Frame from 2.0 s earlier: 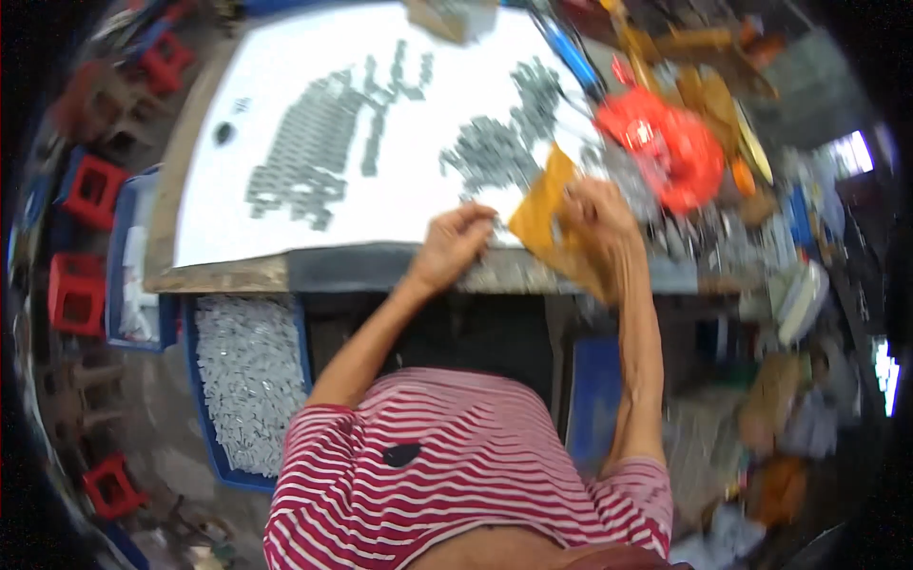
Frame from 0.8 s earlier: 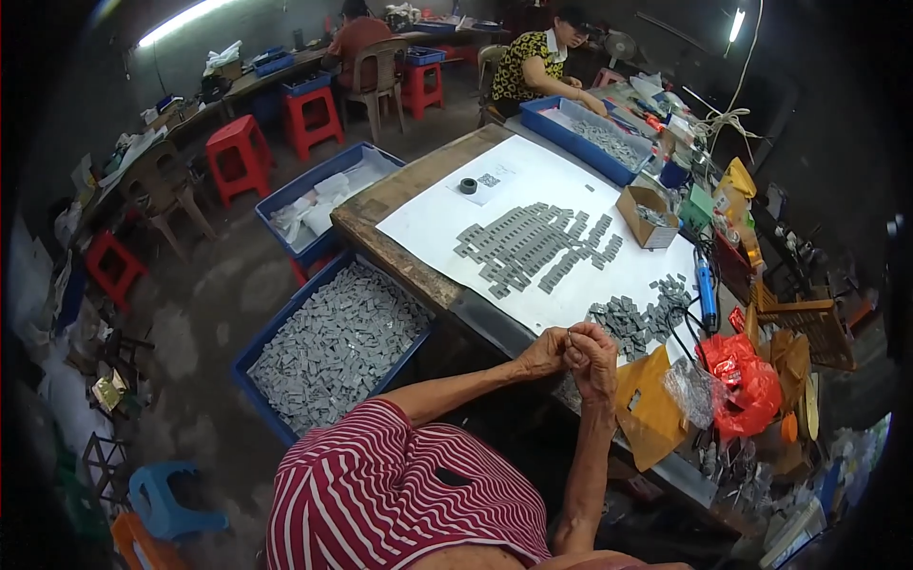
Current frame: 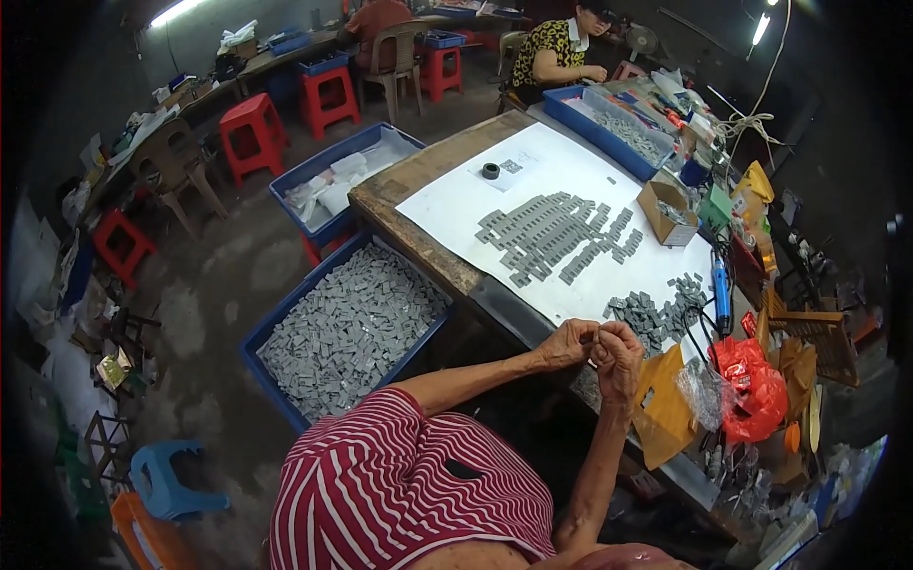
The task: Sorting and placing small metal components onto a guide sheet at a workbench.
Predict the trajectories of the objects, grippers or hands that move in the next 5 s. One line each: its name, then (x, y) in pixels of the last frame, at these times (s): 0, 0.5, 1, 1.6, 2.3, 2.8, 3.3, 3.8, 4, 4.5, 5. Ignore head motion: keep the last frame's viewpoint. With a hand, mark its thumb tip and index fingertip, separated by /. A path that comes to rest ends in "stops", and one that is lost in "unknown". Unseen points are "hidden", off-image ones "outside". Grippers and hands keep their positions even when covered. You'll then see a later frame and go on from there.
small grey rectangular plate: (592, 339) (595, 337) (595, 336) (602, 335) (603, 341) stops

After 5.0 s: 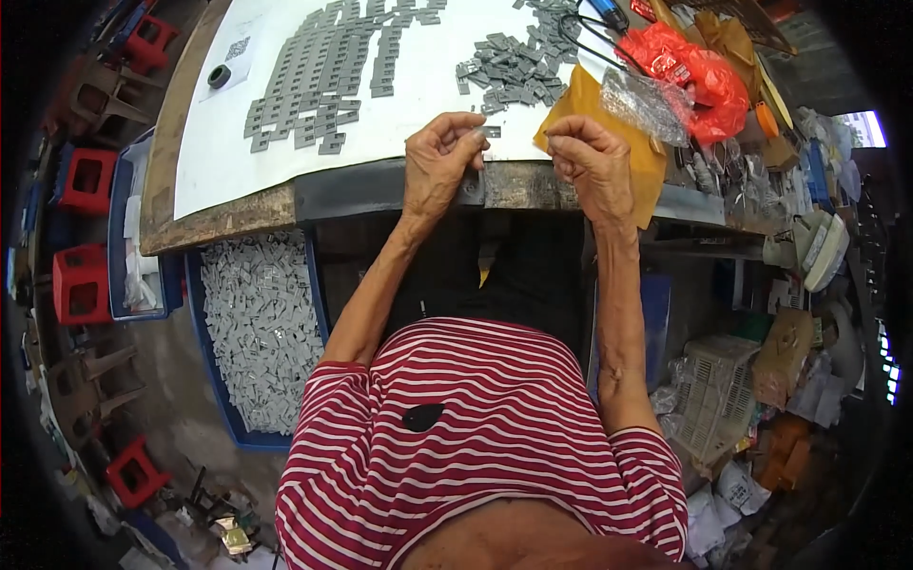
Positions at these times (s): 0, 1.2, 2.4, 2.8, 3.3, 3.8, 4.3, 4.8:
small grey rectangular plate: (489, 131) (504, 142) (500, 148) (503, 144) (511, 134) (447, 41) (431, 37) (426, 29)
left hand: (481, 134)/(484, 123) (496, 142)/(499, 132) (494, 140)/(499, 134) (499, 145)/(505, 139) (506, 138)/(508, 120) (443, 44)/(439, 36) (427, 40)/(427, 36) (421, 33)/(423, 29)
right hand: (557, 139)/(551, 131) (515, 140)/(511, 131) (507, 147)/(507, 143) (517, 140)/(514, 140) (529, 128)/(521, 130) (580, 159)/(569, 155) (575, 205)/(566, 198) (594, 197)/(587, 192)

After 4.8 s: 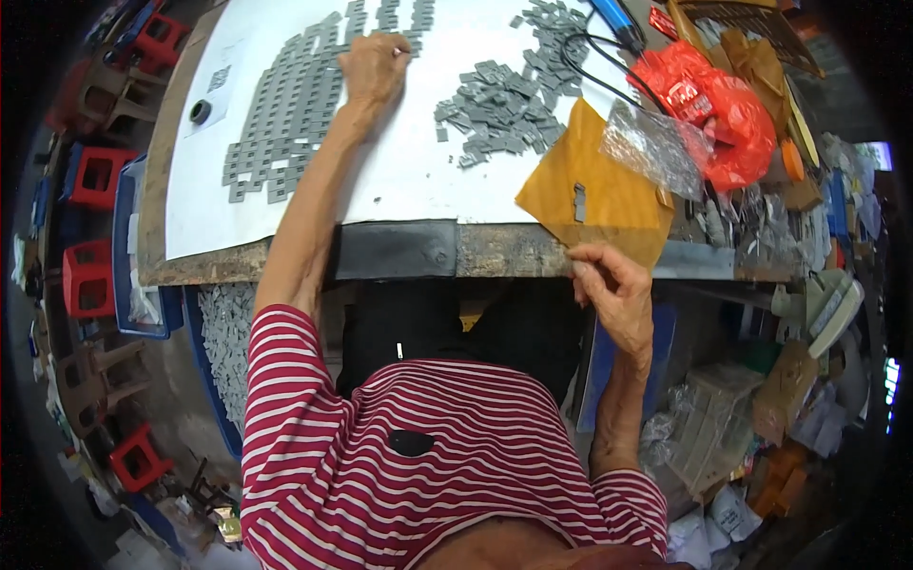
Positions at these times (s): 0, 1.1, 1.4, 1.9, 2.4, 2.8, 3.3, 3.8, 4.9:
small grey rectangular plate: hidden hidden hidden (497, 144) (505, 158) (512, 185) (513, 193) (520, 203) (519, 224)
left hand: (405, 57)/(408, 52) (451, 145)/(459, 133) (476, 140)/(478, 127) (490, 143)/(496, 133) (505, 157)/(507, 144) (509, 183)/(511, 173) (501, 184)/(499, 177) (508, 200)/(510, 195) (511, 223)/(519, 215)
right hand: (579, 266)/(573, 258) (590, 188)/(591, 184) (592, 185)/(591, 180) (594, 191)/(593, 201) (581, 191)/(575, 191) (547, 190)/(544, 189) (537, 197)/(532, 191) (542, 200)/(536, 192) (532, 224)/(528, 218)

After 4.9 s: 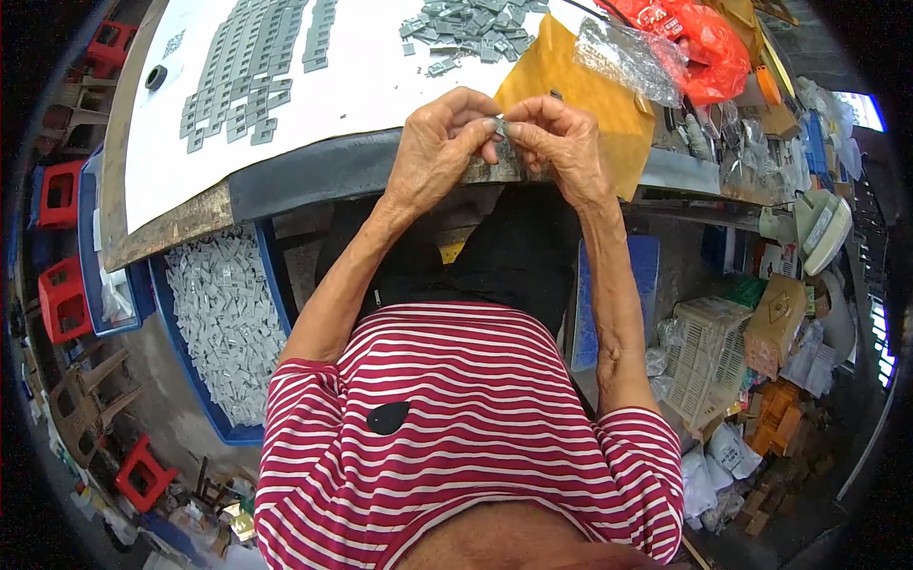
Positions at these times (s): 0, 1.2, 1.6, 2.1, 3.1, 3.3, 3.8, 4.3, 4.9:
small grey rectangular plate: (499, 127) (430, 41) (388, 12) (384, 13) hidden hidden hidden hidden hidden
small grey rectangular plate: hidden hidden hidden hidden hidden hidden (435, 30) (460, 100) (458, 111)
left hand: (491, 124)/(499, 117) (424, 48)/(418, 36) (383, 14)/(376, 8) (375, 19)/(373, 13) (388, 22)/(389, 16) (415, 34)/(415, 24) (430, 37)/(428, 24) (456, 108)/(458, 94) (454, 118)/(456, 104)
right hand: (513, 126)/(508, 123) (529, 109)/(513, 109) (533, 158)/(519, 156) (532, 200)/(522, 197) (513, 203)/(504, 203) (512, 210)/(504, 210) (584, 108)/(577, 104) (563, 95)/(564, 91) (569, 93)/(571, 90)

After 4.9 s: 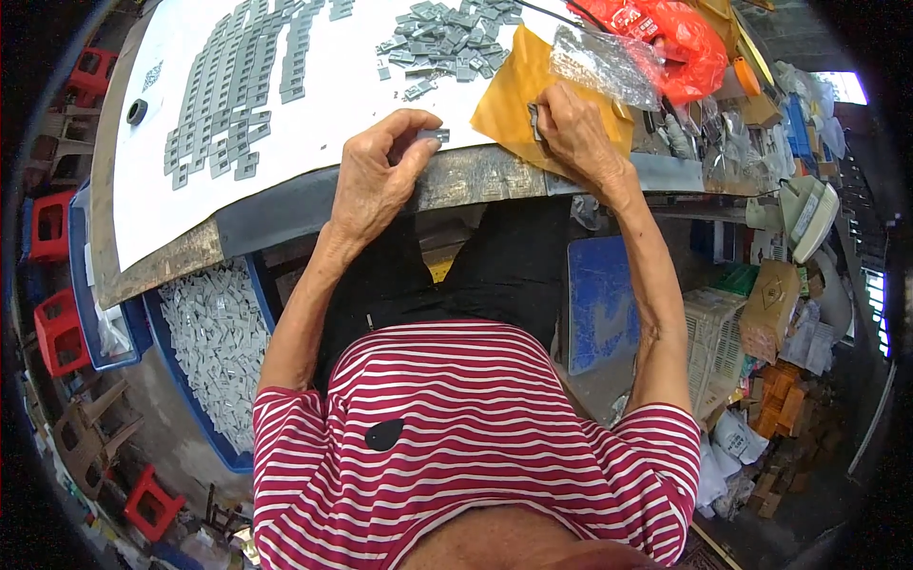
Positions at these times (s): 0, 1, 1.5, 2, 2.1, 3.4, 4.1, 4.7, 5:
small grey rectangular plate: (437, 135) (478, 121) (470, 129) (476, 141) (475, 141) (476, 147) (473, 143) (462, 132) (427, 98)
left hand: (432, 143)/(434, 128) (472, 131)/(475, 114) (460, 133)/(468, 119) (464, 136)/(472, 130) (464, 137)/(471, 129) (467, 142)/(475, 139) (462, 148)/(466, 135) (451, 137)/(453, 119) (418, 105)/(415, 89)
right hand: (546, 105)/(548, 102) (522, 106)/(519, 115) (499, 124)/(494, 121) (493, 138)/(487, 134) (493, 138)/(487, 133) (484, 149)/(482, 145) (486, 136)/(482, 137) (476, 122)/(471, 125) (480, 106)/(469, 108)

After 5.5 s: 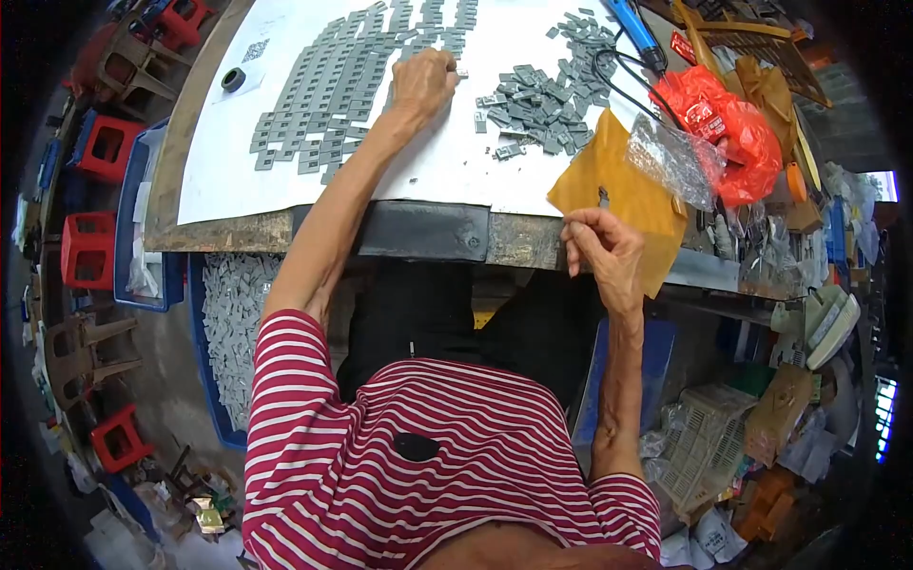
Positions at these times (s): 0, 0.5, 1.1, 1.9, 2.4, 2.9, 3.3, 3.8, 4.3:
small grey rectangular plate: hidden hidden hidden (509, 87) (522, 151) (538, 211) (538, 220) stops
left hand: (453, 78)/(451, 72) (448, 75)/(444, 67) (465, 77)/(465, 68) (501, 93)/(500, 84) (520, 163)/(517, 151) (534, 217)/(539, 201) (535, 229)/(542, 210) (534, 242)/(542, 224) (535, 238)/(540, 221)
right hand: (577, 225)/(568, 220) (597, 257)/(589, 250) (616, 236)/(608, 229) (617, 191)/(614, 189) (610, 190)/(617, 188) (618, 182)/(623, 184) (617, 188)/(621, 186) (612, 189)/(616, 186) (621, 192)/(622, 192)

